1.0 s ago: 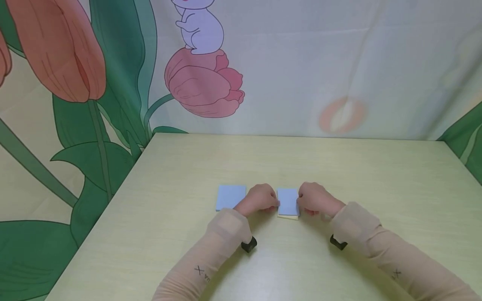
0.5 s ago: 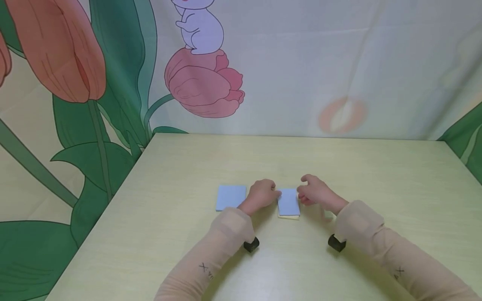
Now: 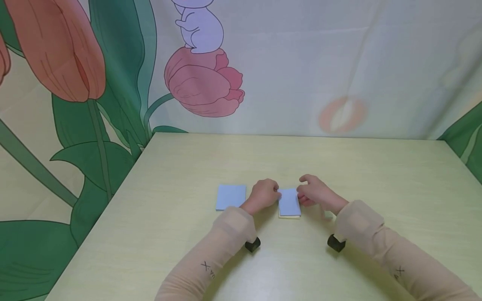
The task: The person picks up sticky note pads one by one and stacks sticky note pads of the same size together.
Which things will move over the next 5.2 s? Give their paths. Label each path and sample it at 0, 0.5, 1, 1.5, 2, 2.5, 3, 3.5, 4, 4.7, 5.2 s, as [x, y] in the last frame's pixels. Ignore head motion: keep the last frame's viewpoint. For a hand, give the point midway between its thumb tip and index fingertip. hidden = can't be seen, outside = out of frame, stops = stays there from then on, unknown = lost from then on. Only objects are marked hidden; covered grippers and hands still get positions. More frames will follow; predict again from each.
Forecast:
left hand: [268, 190] [265, 192] [264, 198] [265, 201] [267, 206] [267, 203] [268, 211] stops
right hand: [287, 181] [288, 184] [289, 189] [287, 192] [288, 195] [288, 188] [283, 183] [281, 184] stops

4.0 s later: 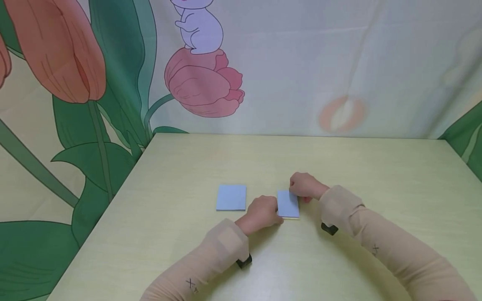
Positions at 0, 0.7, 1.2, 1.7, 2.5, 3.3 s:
left hand: [268, 212] [268, 213] [267, 212] [262, 208] [267, 192] [267, 193]

